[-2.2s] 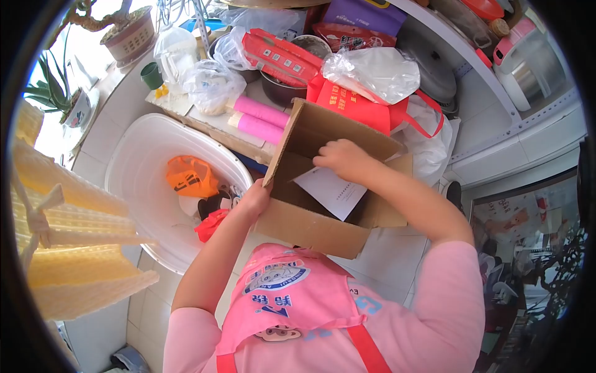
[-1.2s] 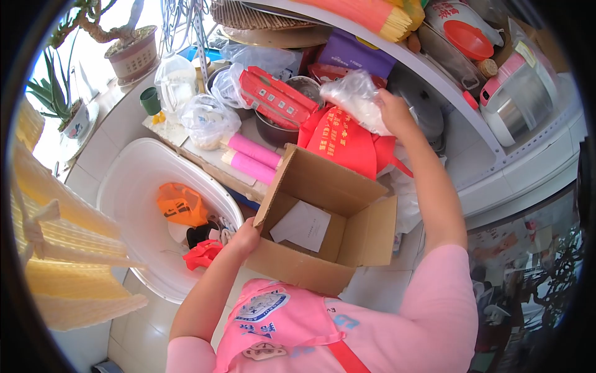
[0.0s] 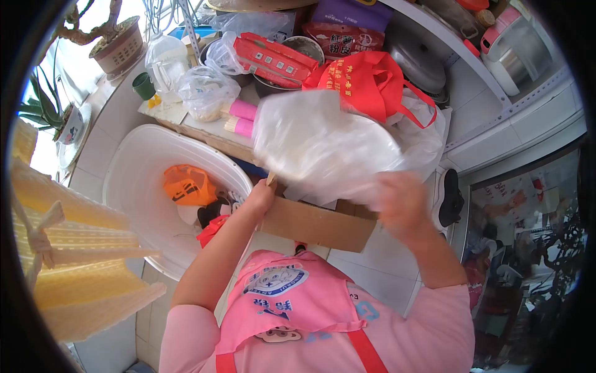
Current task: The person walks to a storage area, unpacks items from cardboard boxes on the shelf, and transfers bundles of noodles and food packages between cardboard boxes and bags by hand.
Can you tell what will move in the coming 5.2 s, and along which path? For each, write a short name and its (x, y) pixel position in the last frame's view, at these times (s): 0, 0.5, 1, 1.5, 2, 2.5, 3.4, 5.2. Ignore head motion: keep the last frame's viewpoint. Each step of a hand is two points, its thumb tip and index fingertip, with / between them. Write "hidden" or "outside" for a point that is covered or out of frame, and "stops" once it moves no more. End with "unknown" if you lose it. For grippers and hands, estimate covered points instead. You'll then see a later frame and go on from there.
open brown cardboard box: (321, 216) (335, 175) (331, 177) (330, 175) (333, 172) (336, 174) (333, 165) (334, 185)
clear plastic bag of white sheets: (326, 149) (335, 173) (322, 177) (313, 183) (319, 184) stops
yellow plastic bag of noodles: outside outside outside outside outside outside outside (396, 44)
right hand: (378, 197)/(375, 189) (353, 206)/(353, 203) (333, 209)/(329, 198) (320, 179)/(311, 163) (304, 188)/(294, 174) (341, 33)/outside unknown

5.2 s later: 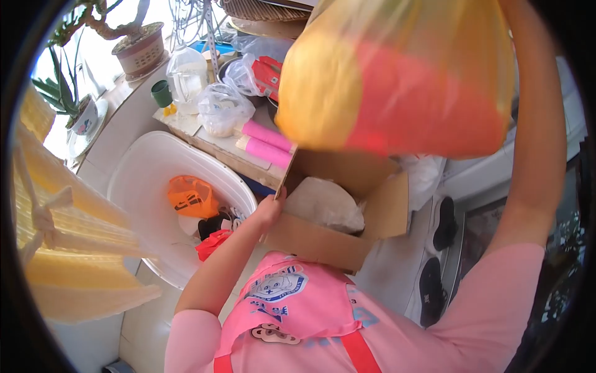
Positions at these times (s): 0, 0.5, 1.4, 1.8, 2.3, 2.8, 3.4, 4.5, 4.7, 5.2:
open brown cardboard box: (335, 207) (334, 231) (340, 204) (341, 207) (341, 206) (339, 205) (354, 200) outside outside outside
yellow plastic bag of noodles: (396, 84) (361, 181) (342, 198) outside stops
left hand: (284, 189)/(285, 200) (288, 189)/(285, 204) (290, 195)/(286, 198) (291, 194)/(288, 198) (288, 204)/(288, 205) (281, 189)/(297, 197) (261, 192)/(288, 200) outside outside outside

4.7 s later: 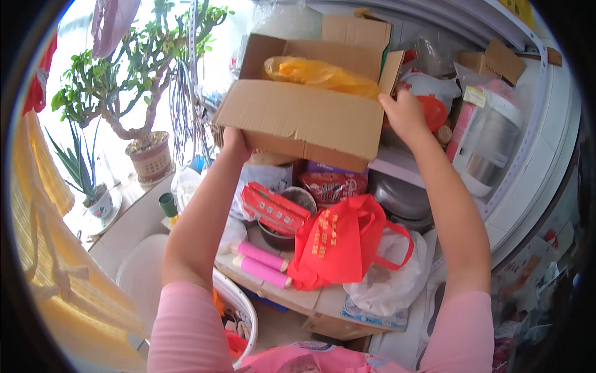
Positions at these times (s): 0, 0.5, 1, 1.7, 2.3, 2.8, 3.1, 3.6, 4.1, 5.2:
pink-wrapped noodle bundle: (264, 272) (264, 272) (264, 272) (253, 267) (246, 278) (258, 255) (266, 258) (269, 297) (264, 300) (252, 230)
left hand: (235, 111)/(246, 112) (271, 128)/(246, 116) (266, 143)/(248, 130) (236, 291)/(241, 291) (234, 265)/(244, 266) (251, 243)/(256, 241) (258, 246)/(264, 244) (266, 282)/(283, 286) (261, 282)/(278, 288) (243, 219)/(249, 215)
right hand: (384, 93)/(386, 91) (350, 159)/(375, 119) (345, 169)/(363, 141) (263, 279)/(264, 262) (255, 275)/(259, 262) (307, 248)/(296, 234) (312, 254)/(301, 236) (281, 228)/(262, 239) (268, 239)/(256, 252) (278, 253)/(289, 204)

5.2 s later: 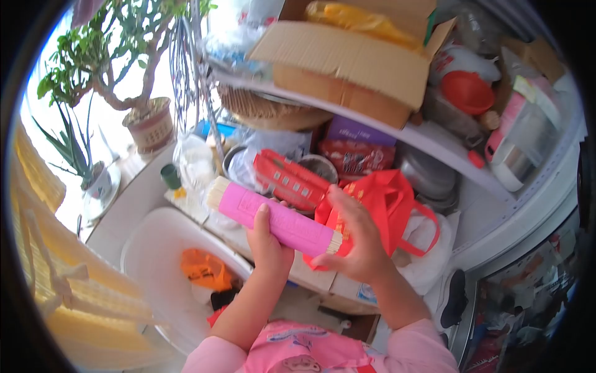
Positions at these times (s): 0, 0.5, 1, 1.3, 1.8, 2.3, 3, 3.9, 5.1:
pink-wrapped noodle bundle: (277, 219) outside outside outside (362, 12) hidden hidden hidden hidden
pink-wrapped noodle bundle: (270, 231) (270, 231) (270, 231) (270, 231) (270, 231) (270, 231) (270, 231) (269, 249) (309, 281)
left hand: (264, 205)/(271, 198) outside/(300, 6) (320, 8)/(316, 8) (329, 20)/(314, 20) (316, 12)/(301, 9) (311, 17)/(302, 13) (218, 204)/(225, 199) (255, 257)/(264, 257) (308, 266)/(327, 269)
right hand: (318, 257)/(334, 193) (401, 60)/(375, 8) (431, 17)/outside (407, 12)/outside (398, 30)/(389, 10) (397, 31)/(392, 28) (270, 234)/(267, 214) (275, 260)/(279, 250) (330, 194)/(303, 207)

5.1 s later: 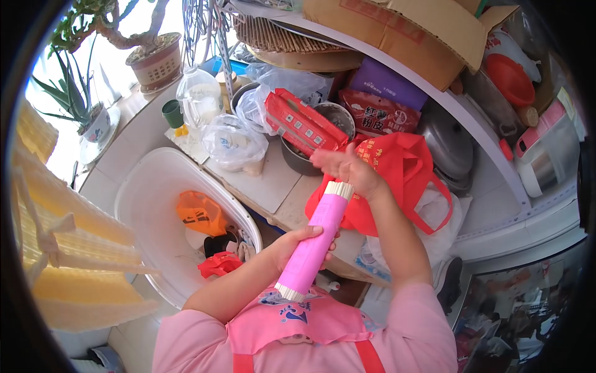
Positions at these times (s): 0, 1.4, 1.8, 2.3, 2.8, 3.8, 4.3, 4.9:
pink-wrapped noodle bundle: (315, 242) hidden outside outside hidden hidden hidden hidden
left hand: (316, 225)/(335, 231) outside outside outside unknown

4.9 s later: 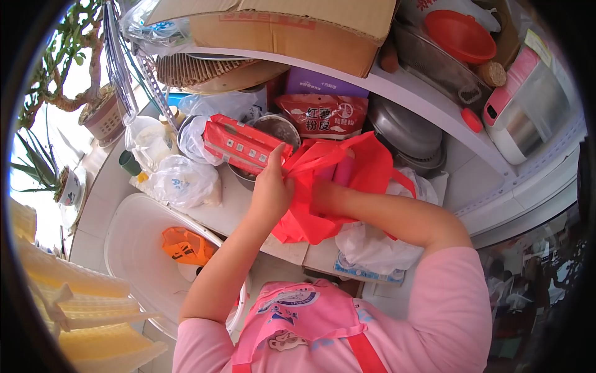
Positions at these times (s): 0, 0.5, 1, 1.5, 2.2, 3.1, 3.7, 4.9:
pink-wrapped noodle bundle: (343, 173) (338, 183) (380, 223) (340, 332) hidden outside hidden hidden
left hand: (287, 179)/(282, 145) (296, 177)/(288, 142) (313, 187)/(296, 152) (325, 298)/(370, 254) outside outside outside (305, 199)/(302, 157)
right hand: (322, 207)/(324, 204) (335, 192)/(324, 188) (380, 250)/(371, 240) (379, 344)/(358, 350) unknown

